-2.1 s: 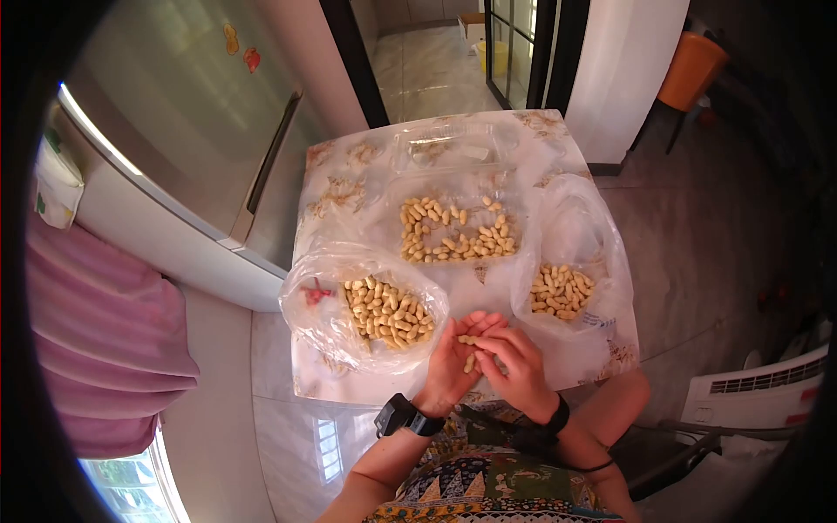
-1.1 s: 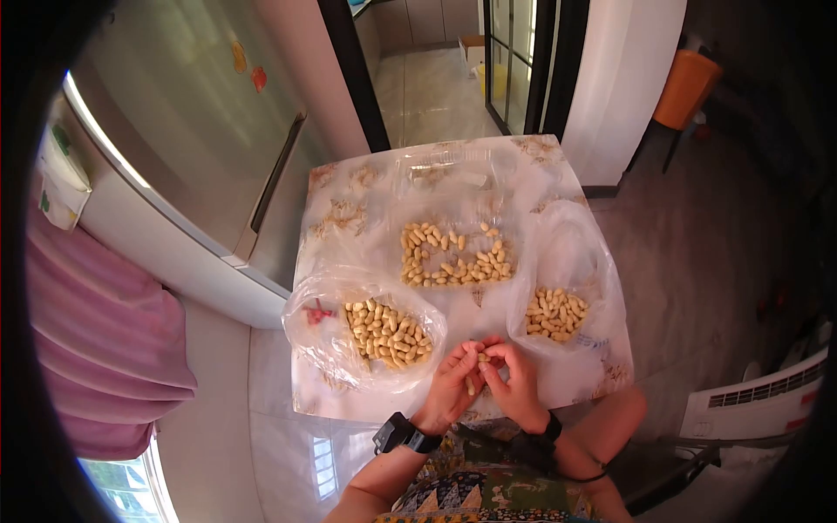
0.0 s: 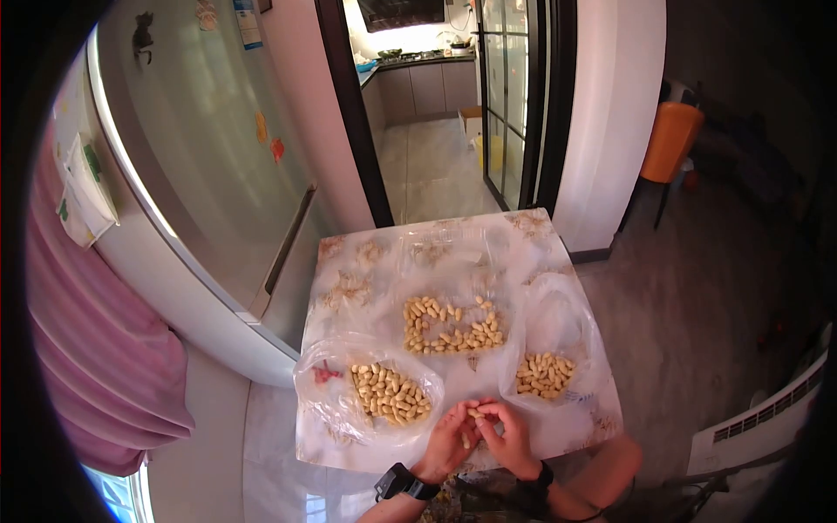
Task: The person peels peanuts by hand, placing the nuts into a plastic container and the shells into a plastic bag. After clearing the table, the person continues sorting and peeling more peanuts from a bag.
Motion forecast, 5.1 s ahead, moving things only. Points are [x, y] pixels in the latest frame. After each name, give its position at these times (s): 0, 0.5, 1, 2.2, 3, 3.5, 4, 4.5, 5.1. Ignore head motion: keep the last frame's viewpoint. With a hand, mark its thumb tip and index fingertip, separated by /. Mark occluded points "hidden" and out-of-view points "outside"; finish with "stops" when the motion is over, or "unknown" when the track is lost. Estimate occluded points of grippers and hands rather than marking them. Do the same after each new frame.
left hand: [461, 407]/[476, 404] [470, 412]/[480, 405] [464, 406]/[477, 405] [458, 423]/[462, 418] [442, 425]/[446, 418] [453, 415]/[463, 416] [449, 406]/[460, 405] [462, 412]/[470, 409] [470, 420]/[473, 411]
right hand: [479, 421]/[482, 412] [483, 417]/[487, 410] [487, 415]/[487, 409] [489, 417]/[488, 420] [485, 421]/[485, 421] [475, 437]/[481, 427] [464, 440]/[466, 426] [470, 431]/[474, 424] [474, 428]/[477, 420]

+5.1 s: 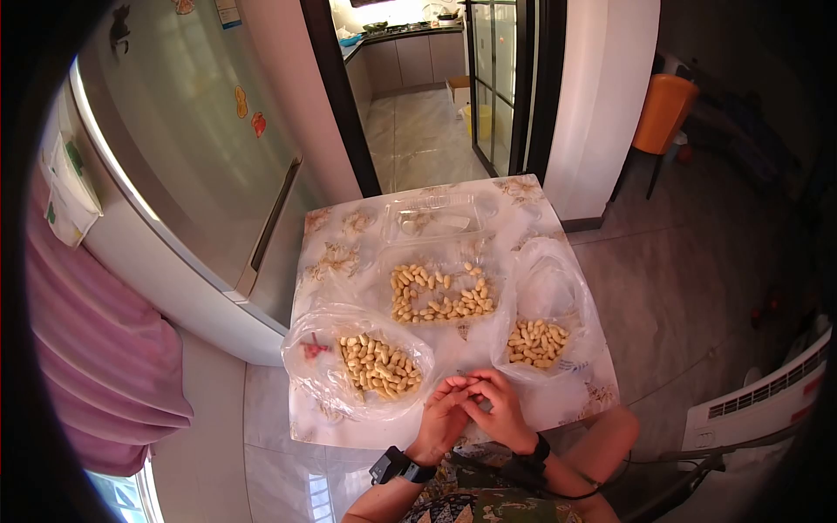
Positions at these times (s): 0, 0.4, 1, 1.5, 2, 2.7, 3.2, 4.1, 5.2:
left hand: [462, 392]/[464, 382] [458, 388]/[467, 379] [467, 392]/[469, 381] [473, 399]/[474, 389] [467, 410]/[470, 404] [474, 405]/[477, 399] [464, 405]/[470, 411] [470, 404]/[471, 397] [365, 376]/[355, 374]
right hand: [466, 400]/[469, 391] [470, 395]/[473, 389] [477, 389]/[478, 385] [480, 395]/[483, 389] [476, 409]/[477, 401] [483, 404]/[482, 397] [474, 409]/[479, 410] [481, 405]/[479, 397] [480, 406]/[478, 400]

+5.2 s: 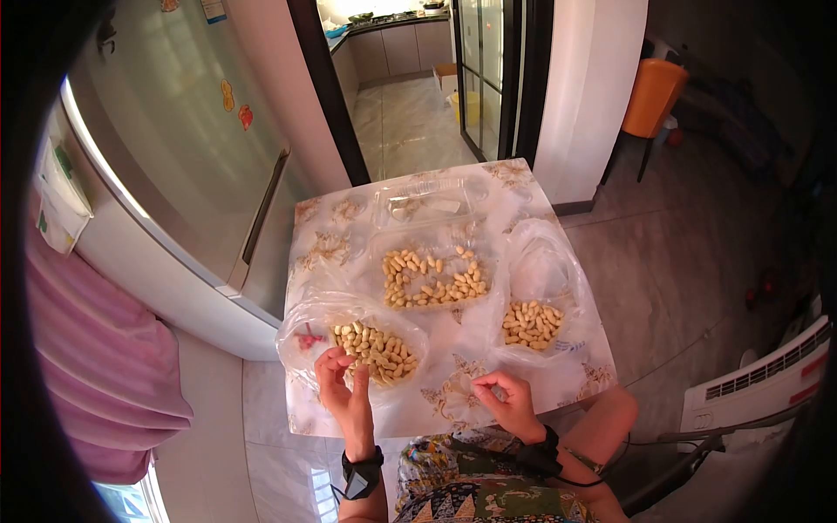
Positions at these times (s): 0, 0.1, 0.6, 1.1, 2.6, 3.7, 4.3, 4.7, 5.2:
handful of peanuts: hidden hidden hidden [428, 291] hidden hidden [436, 382] stops
left hand: [360, 364]/[351, 361] [384, 375]/[374, 371] [482, 388]/[473, 357] [468, 355]/[436, 313] [441, 356]/[472, 354] [445, 372]/[451, 381] [453, 372]/[457, 371] stops
right hand: [477, 389]/[476, 383] [477, 390]/[477, 385] [469, 312]/[468, 293] [423, 303]/[435, 296] [422, 376]/[432, 372] [455, 371]/[453, 364] [461, 372]/[460, 362] [458, 376]/[462, 365] [465, 370]/[466, 368]

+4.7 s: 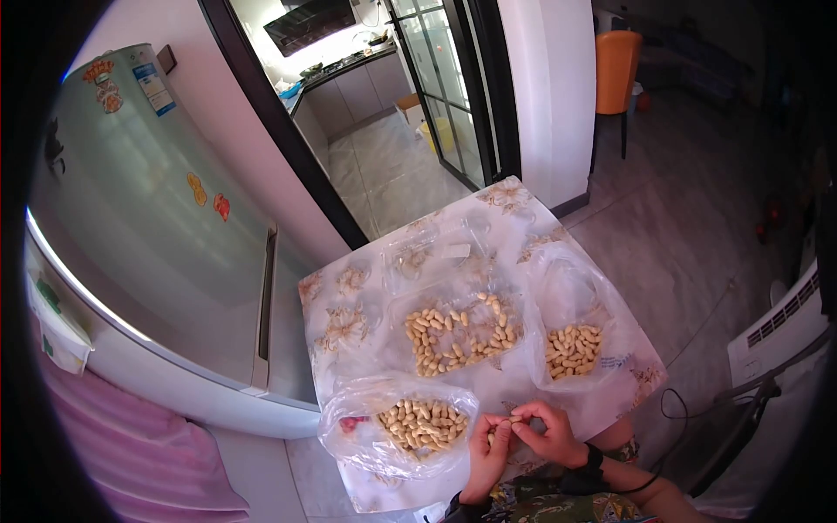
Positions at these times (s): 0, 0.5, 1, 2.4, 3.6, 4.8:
handful of peanuts: [492, 438] [490, 438] [489, 437] [506, 447] [492, 438] hidden
left hand: [506, 423]/[509, 424] [504, 421]/[507, 421] [503, 421]/[510, 422] [494, 422]/[501, 404] [509, 422]/[513, 417] [498, 427]/[501, 417]
right hand: [514, 426]/[515, 414] [518, 417]/[519, 415] [527, 411]/[525, 409] [505, 437]/[503, 426] [528, 414]/[527, 408] [476, 441]/[468, 431]

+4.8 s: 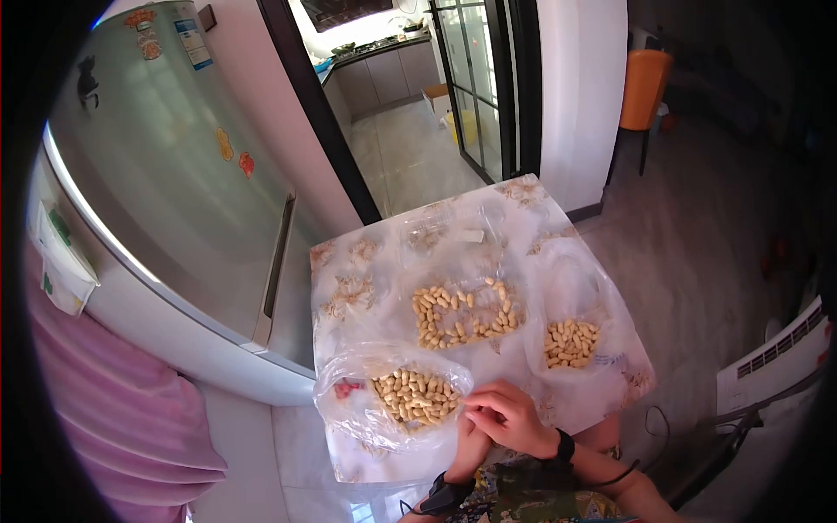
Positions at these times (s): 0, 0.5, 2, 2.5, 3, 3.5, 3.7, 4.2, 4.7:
handful of peanuts: hidden [496, 432] [484, 417] [484, 416] [484, 415] [483, 417] [487, 420] stops
right hand: [470, 415]/[464, 403] [498, 418]/[496, 406] [512, 406]/[515, 399] [515, 408]/[517, 400] [516, 402]/[519, 390] [515, 403]/[518, 391] [465, 414]/[463, 398] [500, 421]/[494, 407] [499, 428]/[499, 414]

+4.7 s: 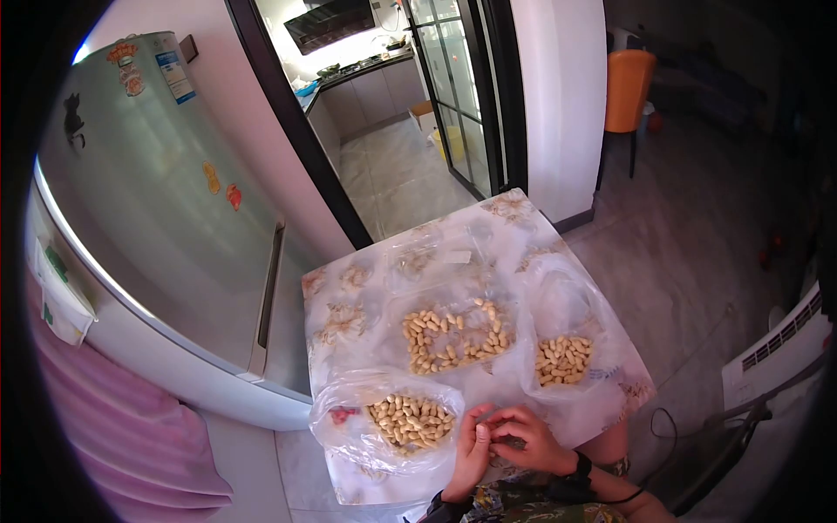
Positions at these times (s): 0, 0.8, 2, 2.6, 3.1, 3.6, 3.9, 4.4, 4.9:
left hand: [479, 423]/[488, 406] [493, 425]/[497, 416] [500, 425]/[497, 414] [500, 426]/[501, 420] [499, 424]/[502, 421] [499, 425]/[499, 416] [500, 424]/[497, 417] [494, 425]/[495, 416] [461, 420]/[488, 410]
right hand: [493, 448]/[492, 435] [506, 429]/[507, 421] [511, 422]/[512, 410] [509, 428]/[510, 427] [508, 431]/[508, 417] [508, 429]/[508, 416] [509, 428]/[508, 413] [501, 428]/[503, 419] [491, 424]/[491, 416]

